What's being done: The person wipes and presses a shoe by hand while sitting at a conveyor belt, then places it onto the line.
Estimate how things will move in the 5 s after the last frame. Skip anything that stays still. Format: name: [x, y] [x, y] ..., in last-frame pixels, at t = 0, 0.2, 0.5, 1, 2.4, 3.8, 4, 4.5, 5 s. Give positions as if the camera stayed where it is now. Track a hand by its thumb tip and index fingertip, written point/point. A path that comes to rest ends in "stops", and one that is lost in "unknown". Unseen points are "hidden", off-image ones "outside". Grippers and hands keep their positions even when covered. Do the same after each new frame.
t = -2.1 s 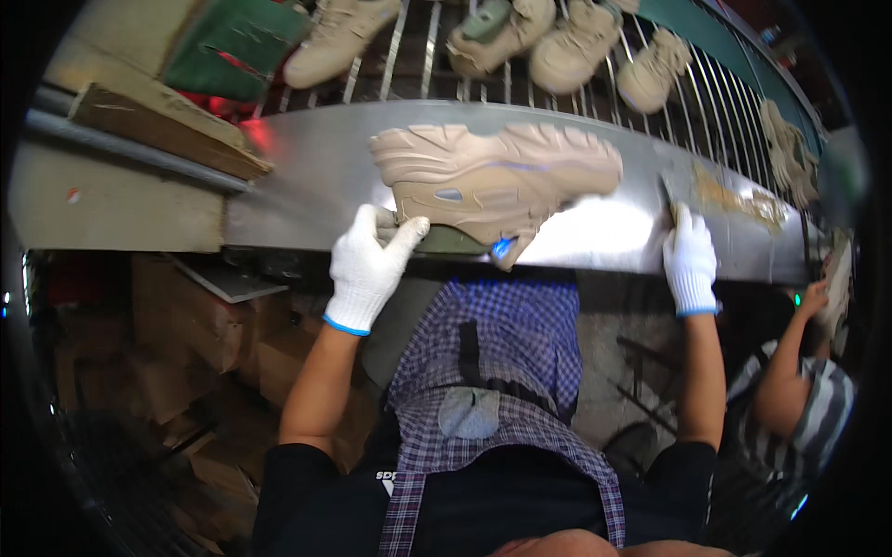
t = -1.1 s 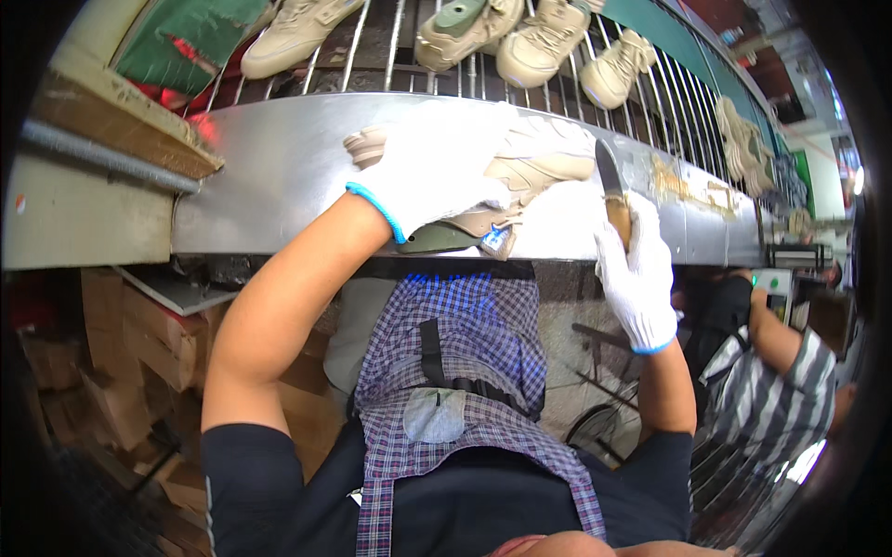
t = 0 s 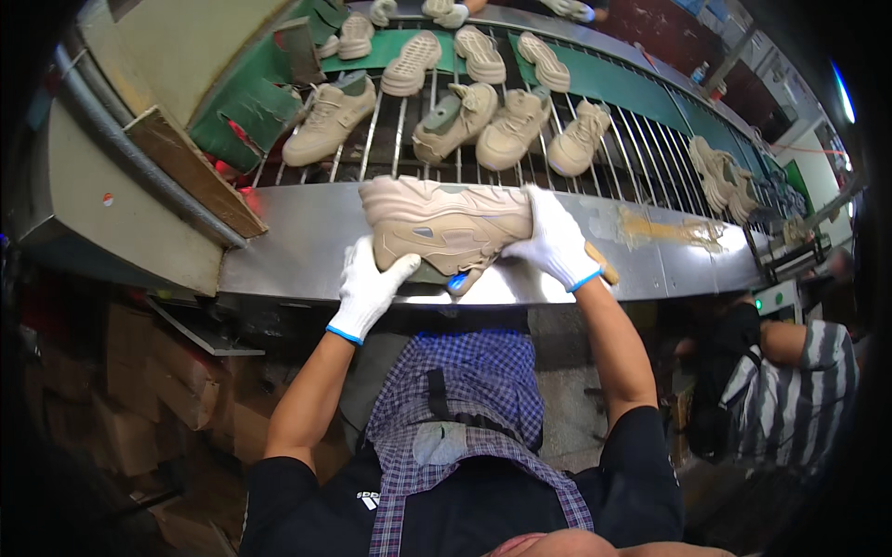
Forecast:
beige sneaker with chunky sole: [446, 227] [415, 193] [422, 174] [576, 184] [519, 178] [508, 244] [481, 255] [443, 255] [455, 252]
left hand: [410, 258]/[379, 233] [385, 199]/[349, 166] [410, 196]/[363, 143] [545, 264]/[487, 185] [501, 283]/[442, 223] [523, 318]/[540, 258] [508, 326]/[532, 281] [479, 328]/[503, 307] [455, 321]/[477, 303]
right hand: [504, 249]/[525, 189] [471, 236]/[493, 195] [473, 215]/[484, 192] [595, 226]/[614, 192] [569, 199]/[587, 164] [572, 232]/[588, 216] [545, 249]/[565, 232] [498, 287]/[526, 253] [458, 239]/[464, 229]

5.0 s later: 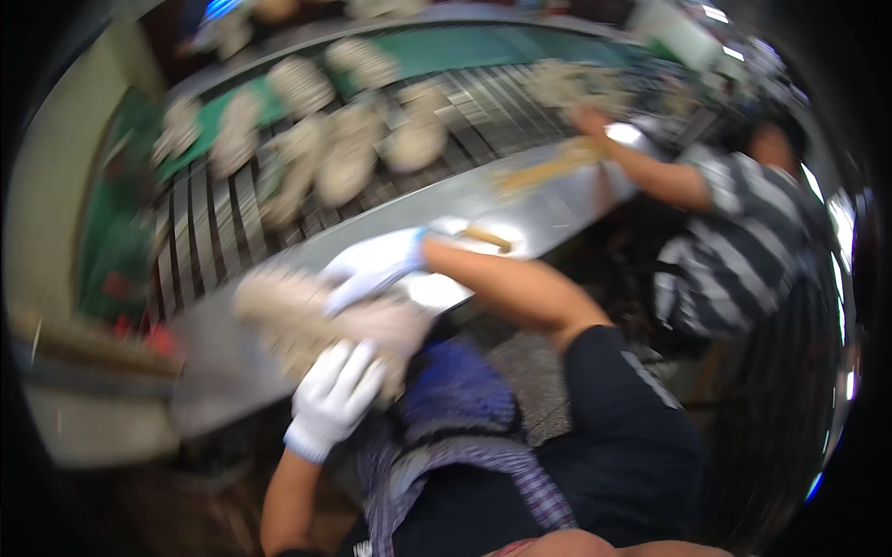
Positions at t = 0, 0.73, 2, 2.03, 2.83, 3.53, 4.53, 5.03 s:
beige sneaker with chunky sole: [332, 327] [364, 407] [413, 342] [410, 341] [360, 335] [390, 376] [389, 410] [384, 381]
left hand: [368, 386]/[375, 363] [303, 334]/[302, 316] [333, 295]/[338, 302] [325, 294]/[332, 301] [259, 332]/[285, 329] [362, 410]/[312, 315] [378, 400]/[347, 334] [344, 362]/[327, 321]
right hand: [327, 317]/[332, 296] [398, 419]/[411, 398] [384, 355]/[384, 347] [378, 354]/[378, 346] [333, 369]/[325, 358] [405, 383]/[386, 388] [374, 361]/[348, 348] [391, 381]/[364, 370]

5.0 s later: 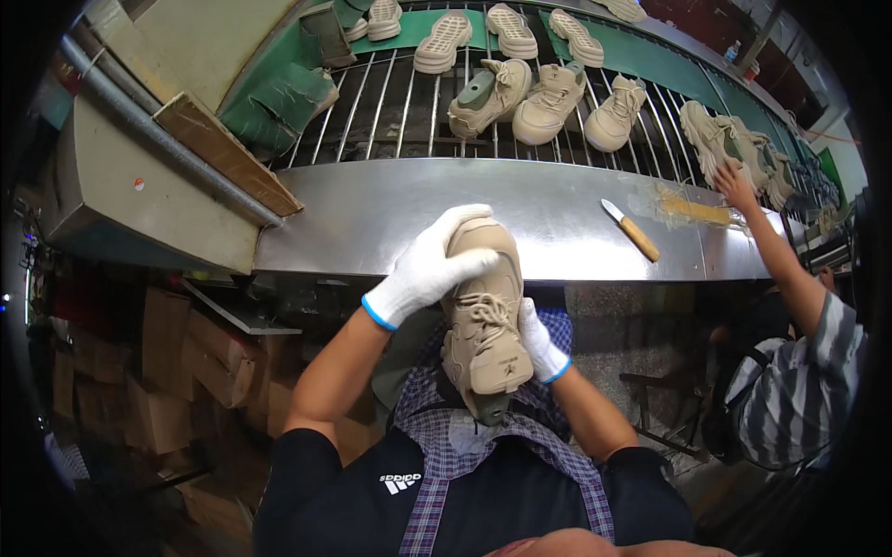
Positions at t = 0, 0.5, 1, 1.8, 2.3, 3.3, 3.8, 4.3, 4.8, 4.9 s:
beige sneaker with chunky sole: [484, 313] [478, 320] [627, 226] [713, 142] stops
beige waffle-grid shoe sole: [443, 43] [443, 43] [443, 43] [442, 39] [443, 37] [482, 44] [425, 199] [409, 193] stops
beige waffle-grid shoe sole: [383, 18] [383, 18] [383, 18] [383, 18] [383, 18] [391, 61] [334, 204] [330, 211] stops
left hand: [485, 252]/[485, 213] [479, 233]/[504, 221] [434, 179]/[439, 180] [434, 86]/[435, 51] [427, 38]/[412, 19] [414, 77]/[390, 45] [376, 290]/[351, 255] [427, 272]/[410, 247] [418, 279]/[407, 260] [417, 280]/[407, 263]
right hand: [505, 303]/[482, 285] [518, 289]/[486, 283] [650, 198]/[616, 197] [557, 63]/[554, 47] [505, 50]/[497, 34] [487, 92]/[482, 77] [475, 264]/[473, 230] [529, 121]/[521, 132] [532, 106]/[533, 104] [539, 125]/[541, 121]

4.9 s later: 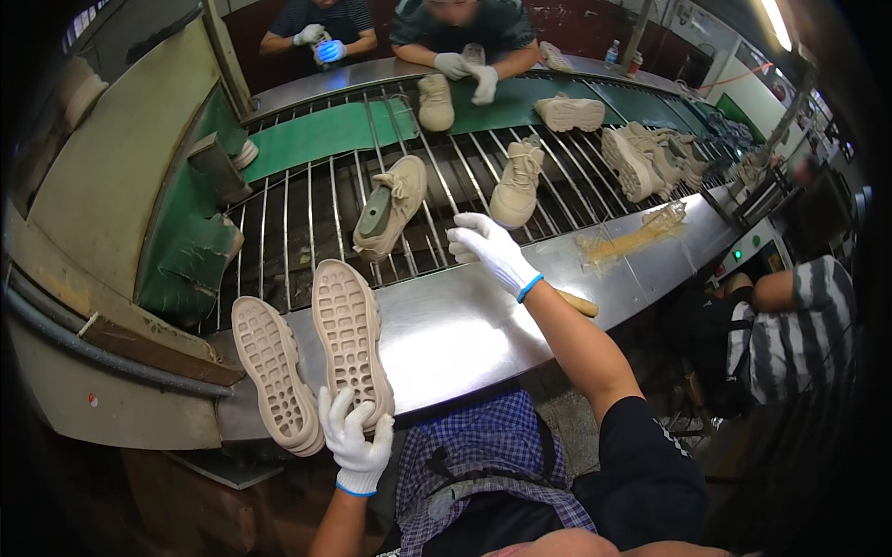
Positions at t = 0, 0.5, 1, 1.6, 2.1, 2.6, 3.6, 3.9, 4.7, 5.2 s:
beige waffle-grid shoe sole: [351, 343] [364, 340] [364, 340] [364, 340] [355, 327] [362, 350] [471, 409] [486, 429] [477, 422] [482, 421]
beige laced shoe upper on green last: [435, 103] [435, 103] [435, 103] [454, 116] [565, 312] [487, 429] [530, 413] [523, 435] stops
left hand: [382, 417]/[368, 407] [358, 387]/[318, 365] [358, 386]/[334, 371] [367, 392]/[344, 381] [431, 388]/[395, 360] [492, 401]/[467, 363] [457, 354]/[462, 325] [481, 392]/[495, 361] [505, 445]/[501, 377] [504, 425]/[495, 369]
right hand: [457, 231]/[457, 220] [430, 346]/[428, 323] [472, 151]/[485, 147] [473, 119]/[475, 122] [617, 227]/[616, 188] [520, 405]/[479, 392] [557, 393]/[507, 399] [543, 414]/[501, 417] [526, 424]/[489, 426] [527, 417]/[492, 417]

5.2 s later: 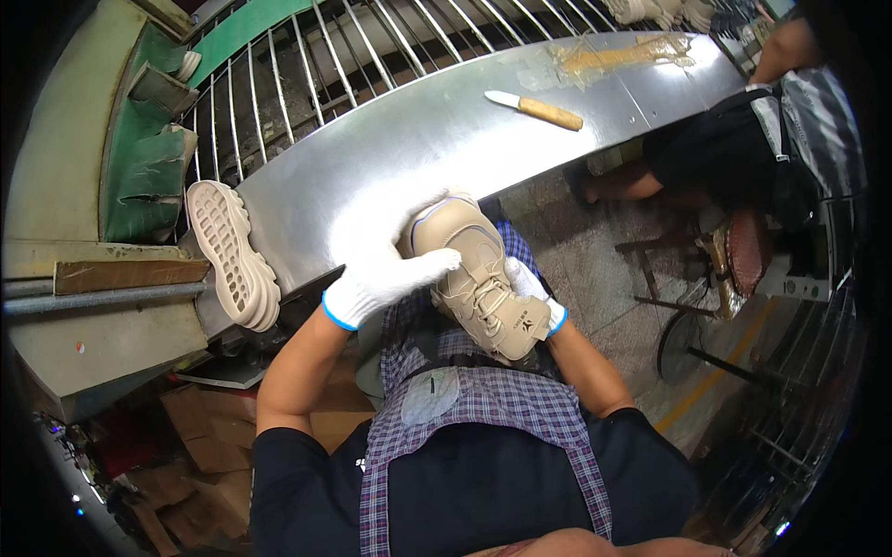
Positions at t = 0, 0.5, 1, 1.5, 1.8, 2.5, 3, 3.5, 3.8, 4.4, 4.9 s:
beige waffle-grid shoe sole: [425, 258] [441, 278] [464, 241] [435, 248] [438, 245] [445, 232] [398, 270] [457, 255] [448, 234] [476, 282] [483, 267]
beige laced shoe upper on green last: [477, 278] [501, 272] [516, 268] [513, 269] [506, 268] [501, 271] [465, 263] [417, 309] [421, 292] [418, 292] [427, 296]
left hand: [454, 262]/[437, 191] [491, 229]/[481, 163] [471, 268]/[449, 209] [439, 265]/[441, 206] [445, 279]/[432, 215] [446, 293]/[440, 237] [395, 166]/[421, 141] [385, 239]/[381, 193] [405, 251]/[394, 192] [398, 238]/[390, 187] [416, 192]/[412, 192]
right hand: [501, 256]/[465, 258] [529, 242]/[477, 249] [553, 234]/[497, 233] [537, 256]/[482, 256] [545, 252]/[488, 249] [538, 246]/[480, 246] [500, 228]/[454, 236] [492, 354]/[476, 302] [468, 262]/[453, 215] [436, 243]/[423, 179] [465, 231]/[455, 185]

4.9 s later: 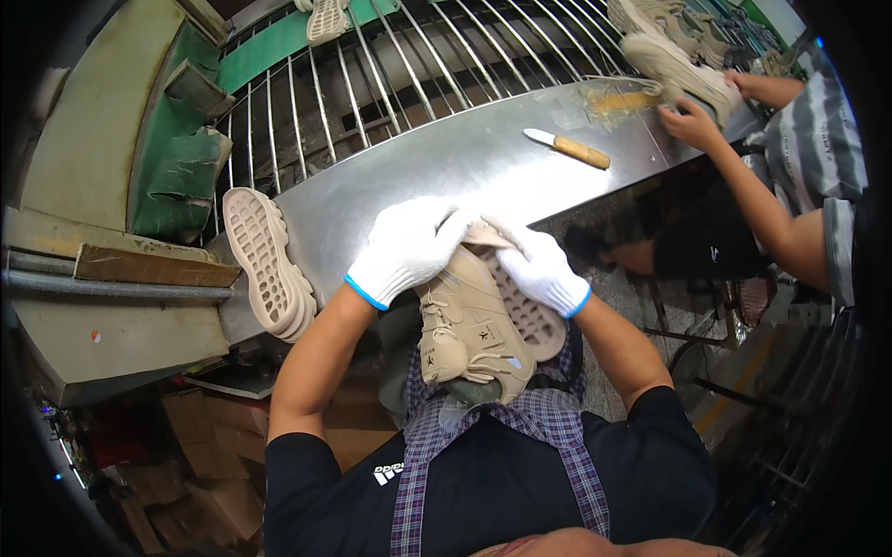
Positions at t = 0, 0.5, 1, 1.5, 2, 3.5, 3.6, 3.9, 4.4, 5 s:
beige waffle-grid shoe sole: [519, 292] [494, 280] [535, 322] [509, 285] [552, 289] [540, 328] [544, 335] [536, 327] [542, 332] [550, 337]
beige laced shoe upper on green last: [467, 317] [463, 320] [477, 326] [469, 333] [503, 360] [503, 268] [504, 269] [496, 275] [501, 280] [512, 289]
left hand: [464, 219]/[456, 219] [459, 214]/[450, 217] [412, 195]/[450, 190] [434, 224]/[441, 200] [425, 245]/[444, 222] [528, 338]/[513, 283] [530, 356]/[514, 301] [531, 360]/[494, 320] stops
right hand: [503, 259]/[494, 215] [513, 330]/[489, 275] [457, 290]/[437, 193] [499, 343]/[492, 276] [512, 344]/[543, 203] [555, 358]/[541, 289] [557, 367]/[541, 290] [534, 367]/[538, 291] [536, 362]/[549, 290] [544, 343]/[556, 302]

